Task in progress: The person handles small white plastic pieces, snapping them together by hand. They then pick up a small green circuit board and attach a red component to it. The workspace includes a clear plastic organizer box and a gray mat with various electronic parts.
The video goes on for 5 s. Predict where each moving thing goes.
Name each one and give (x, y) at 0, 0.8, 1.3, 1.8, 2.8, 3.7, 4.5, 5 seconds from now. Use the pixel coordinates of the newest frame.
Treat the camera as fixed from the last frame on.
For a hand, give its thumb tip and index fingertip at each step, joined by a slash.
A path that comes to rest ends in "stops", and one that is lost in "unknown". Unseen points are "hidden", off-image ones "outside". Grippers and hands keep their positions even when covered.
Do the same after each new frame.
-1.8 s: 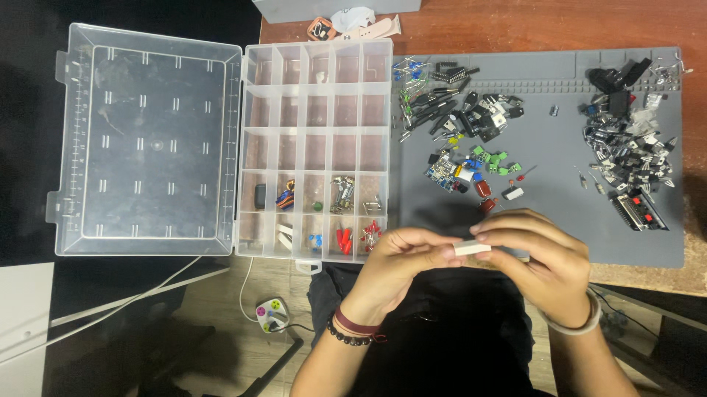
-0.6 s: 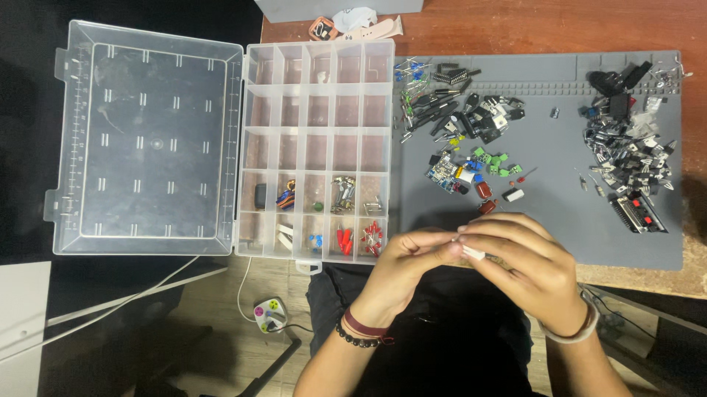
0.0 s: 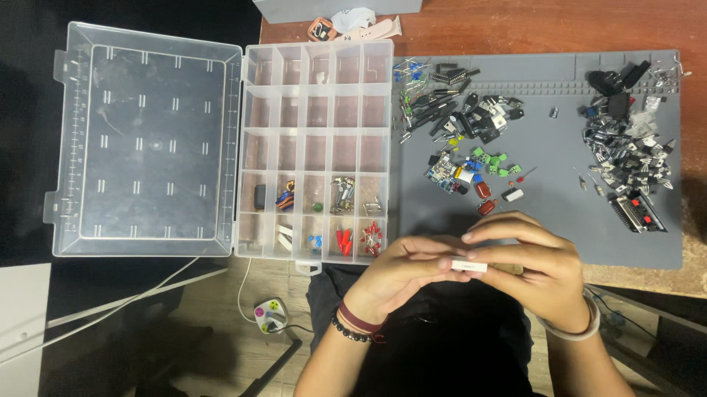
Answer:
long white ceramic resistor: (468, 266) (459, 259) (468, 248) (461, 238) (448, 237) (453, 225) stops
left hand: (451, 264)/(473, 256) (461, 268)/(458, 253) (462, 253)/(465, 236) (454, 235)/(467, 226) (446, 224)/(462, 237) (450, 220)/(459, 212) (452, 223)/(464, 215) (455, 221)/(459, 210)
right hand: (470, 267)/(467, 255) (464, 263)/(463, 259) (463, 248)/(461, 232) (449, 253)/(455, 214) (436, 250)/(443, 216) (439, 232)/(454, 207) (440, 224)/(450, 211) (442, 225)/(453, 210)

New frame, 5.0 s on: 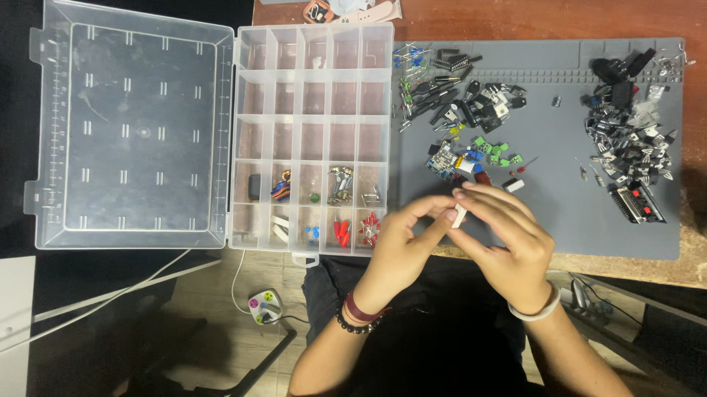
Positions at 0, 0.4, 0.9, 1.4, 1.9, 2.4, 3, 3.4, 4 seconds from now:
long white ceramic resistor: (458, 216) (456, 217) (456, 222) (452, 224) (406, 243) (269, 228) hidden hidden (284, 213)
left hand: (457, 214)/(461, 202) (452, 216)/(457, 206) (451, 219)/(459, 212) (460, 235)/(456, 220) (419, 252)/(405, 254) (266, 237)/(265, 221) (244, 246)/(282, 231) (270, 231)/(278, 213) (448, 210)/(457, 195)
right hand: (444, 217)/(457, 202) (445, 217)/(453, 201) (447, 221)/(453, 203) (452, 221)/(450, 210) (400, 252)/(403, 229) (458, 199)/(466, 191) (519, 191)/(524, 189) (536, 191)/(550, 176) (511, 194)/(513, 185)

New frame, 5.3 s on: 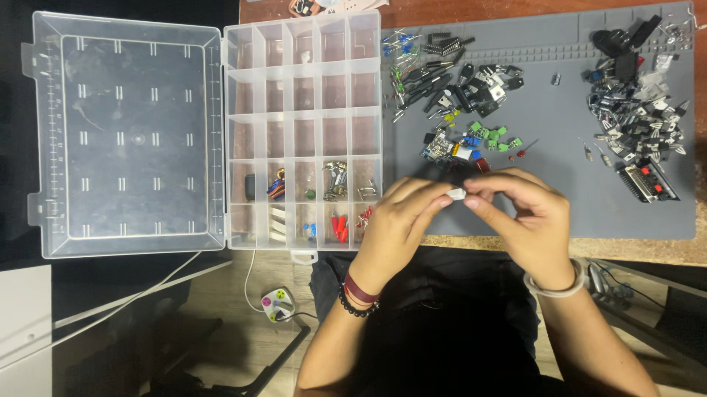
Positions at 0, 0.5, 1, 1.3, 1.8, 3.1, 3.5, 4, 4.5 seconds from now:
short white ceramic resistor: (456, 194) (460, 199) (464, 202) (463, 209) (460, 224) (471, 202) (469, 199) (462, 208) (460, 214)
left hand: (446, 200)/(455, 187) (452, 206)/(455, 189) (454, 207)/(458, 198) (454, 216)/(458, 201) (459, 226)/(463, 218) (458, 207)/(460, 200) (465, 212)/(459, 181) (461, 219)/(461, 187) (455, 226)/(464, 199)
right hand: (467, 198)/(466, 183) (469, 206)/(468, 198) (475, 206)/(471, 197) (474, 213)/(466, 200) (464, 221)/(467, 222) (475, 205)/(474, 190) (475, 198)/(473, 186) (464, 207)/(463, 196) (459, 217)/(460, 201)

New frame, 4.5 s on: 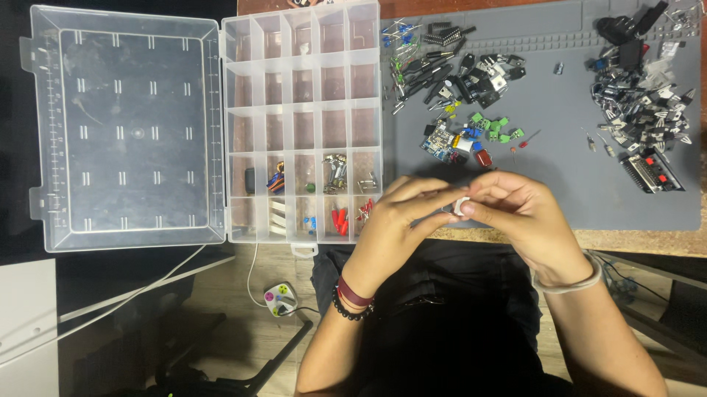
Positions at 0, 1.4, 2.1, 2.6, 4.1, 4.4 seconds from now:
short white ceramic resistor: (461, 206) (468, 205) (472, 200) (469, 198) (464, 191) (470, 196)
left hand: (456, 218)/(465, 191) (474, 212)/(473, 190) (475, 206)/(471, 185) (471, 201)/(472, 180) (465, 204)/(460, 177) (466, 206)/(471, 187)
right hand: (459, 210)/(460, 194) (477, 200)/(464, 197) (471, 205)/(467, 197) (478, 182)/(458, 189) (462, 198)/(469, 183) (460, 200)/(453, 182)

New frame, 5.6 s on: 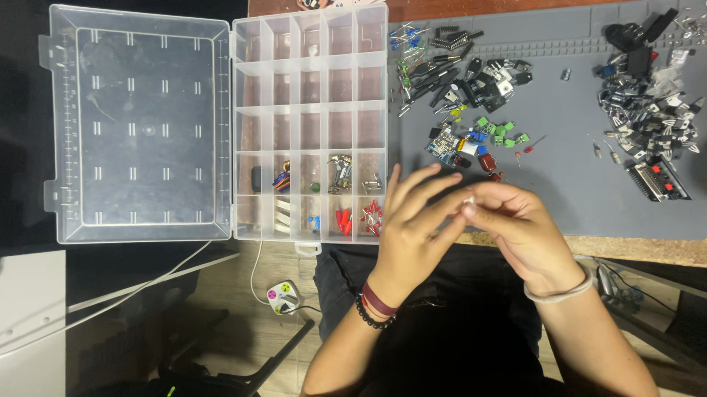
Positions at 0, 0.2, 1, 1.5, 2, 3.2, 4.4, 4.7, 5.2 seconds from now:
right hand: (465, 206)/(457, 193) (467, 210)/(474, 204) (467, 207)/(459, 201) (466, 206)/(458, 197) (465, 206)/(461, 200) (483, 201)/(465, 196) (474, 201)/(457, 197) stops

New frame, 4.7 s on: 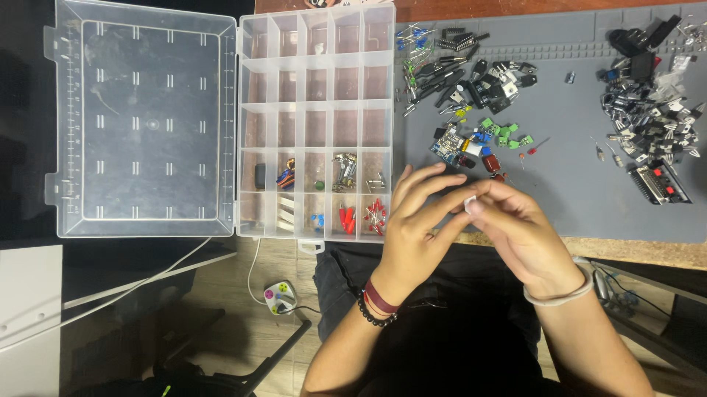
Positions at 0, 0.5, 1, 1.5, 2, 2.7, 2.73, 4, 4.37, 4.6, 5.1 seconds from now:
short white ceramic resistor: (470, 204) (472, 208) (470, 204) (471, 204) (475, 212) hidden hidden (428, 238) (347, 229) (272, 213) (282, 209)
left hand: (474, 211)/(474, 190) (478, 214)/(476, 192) (474, 208)/(473, 188) (475, 211)/(476, 190) (480, 221)/(482, 195) (460, 210)/(467, 207) (458, 211)/(464, 206) (430, 251)/(426, 235) (350, 234)/(348, 227) (275, 215)/(267, 205) (282, 214)/(278, 202)
right hand: (473, 201)/(458, 198) (477, 204)/(462, 199) (472, 207)/(459, 200) (475, 207)/(464, 200) (481, 211)/(461, 202) (466, 205)/(454, 194) (466, 206)/(454, 194) (441, 225)/(430, 236) (531, 169)/(511, 186) (551, 135)/(547, 140) (550, 152)/(531, 138)

